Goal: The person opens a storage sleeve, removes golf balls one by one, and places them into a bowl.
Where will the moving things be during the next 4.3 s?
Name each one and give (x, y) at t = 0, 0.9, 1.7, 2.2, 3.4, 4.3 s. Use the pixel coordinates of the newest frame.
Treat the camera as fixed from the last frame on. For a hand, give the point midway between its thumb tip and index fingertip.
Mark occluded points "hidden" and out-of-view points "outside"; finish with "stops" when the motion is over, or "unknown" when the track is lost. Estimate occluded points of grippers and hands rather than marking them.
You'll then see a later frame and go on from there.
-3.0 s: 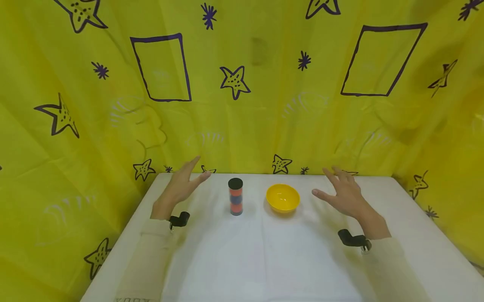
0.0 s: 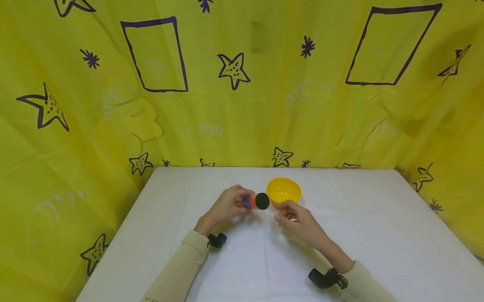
clear plastic storage tube: (251, 201) (257, 209) (260, 211) (259, 211) (249, 202) (250, 202)
black round lid: (262, 201) (274, 212) (278, 216) (278, 217) (278, 222) (276, 226)
orange golf ball: (254, 200) (265, 209) (269, 213) (268, 213) (259, 204) (260, 205)
blue golf ball: (247, 201) (253, 207) (256, 209) (254, 209) (246, 202) (246, 202)
left hand: (256, 204) (262, 209) (263, 211) (262, 212) (253, 205) (253, 205)
right hand: (279, 214) (279, 212) (281, 217) (281, 218) (281, 226) (285, 227)

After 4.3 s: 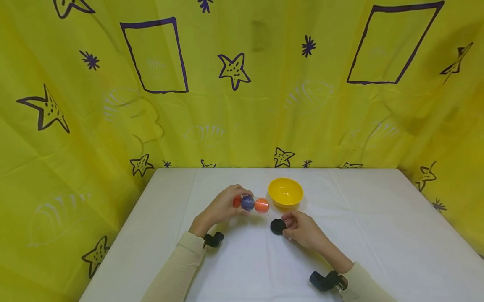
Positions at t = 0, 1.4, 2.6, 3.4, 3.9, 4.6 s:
orange golf ball: (262, 206) (265, 209) (282, 214) (289, 208) (298, 200) (295, 192)
blue golf ball: (247, 203) (251, 205) (266, 207) (264, 206) stops
right hand: (287, 228) (282, 220) (283, 216) (291, 210) (301, 202) (299, 192)

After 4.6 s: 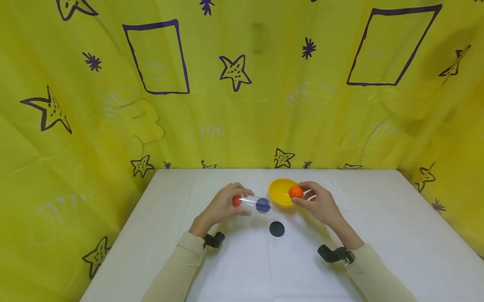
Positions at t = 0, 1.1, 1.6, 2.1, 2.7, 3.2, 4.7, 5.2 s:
orange golf ball: (296, 193) (288, 187) (287, 189) (284, 194) (288, 199) stops
blue golf ball: (262, 206) (261, 205) (261, 205) (261, 205) (262, 204) (262, 204) (268, 211) (279, 215)
orange golf ball: (237, 200) (236, 201) (236, 200) (236, 201) (236, 200) (237, 200) (253, 206) (263, 209)
right hand: (299, 193) (292, 187) (290, 189) (290, 189) (301, 189) (296, 204) (282, 216) (281, 217)

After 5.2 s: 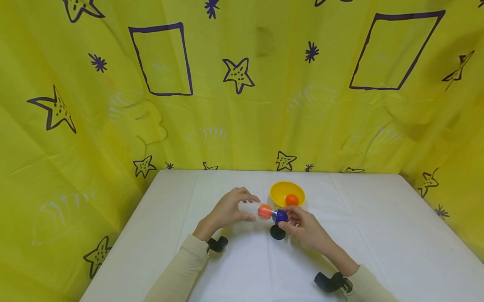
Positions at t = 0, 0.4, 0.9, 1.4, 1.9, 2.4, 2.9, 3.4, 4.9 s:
blue golf ball: (281, 217) (280, 217) (282, 216) (292, 209) (301, 196) (296, 184) (290, 184) (287, 187) (279, 198)
right hand: (283, 220) (284, 220) (286, 219) (295, 210) (306, 197) (301, 184) (294, 184) (291, 188) (289, 194)

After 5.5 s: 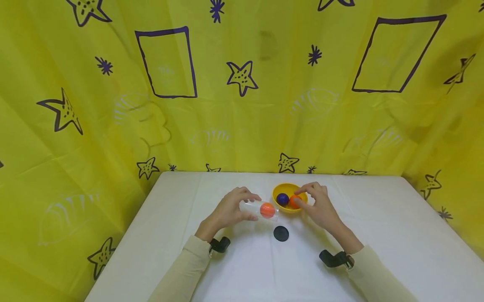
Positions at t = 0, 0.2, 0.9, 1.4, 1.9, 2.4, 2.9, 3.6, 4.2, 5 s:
orange golf ball: (267, 211) (267, 210) (271, 213) (279, 215) (285, 217) (288, 215) (290, 212) (301, 203) (302, 187) (293, 184)
right hand: (298, 199) (297, 205) (286, 221) (286, 219) (286, 219) (290, 217) (293, 214) (303, 205) (304, 188) (297, 183)

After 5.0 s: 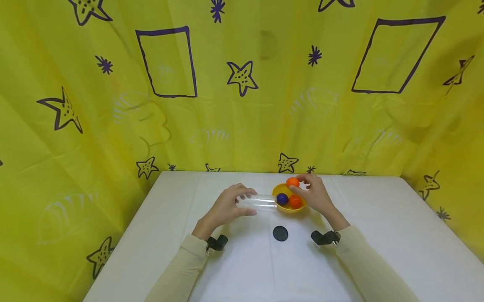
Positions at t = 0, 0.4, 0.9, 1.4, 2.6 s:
orange golf ball: (293, 184) (291, 184) (290, 186) (287, 195) (287, 195)
right hand: (296, 183) (294, 184) (293, 187) (298, 186) (316, 197)

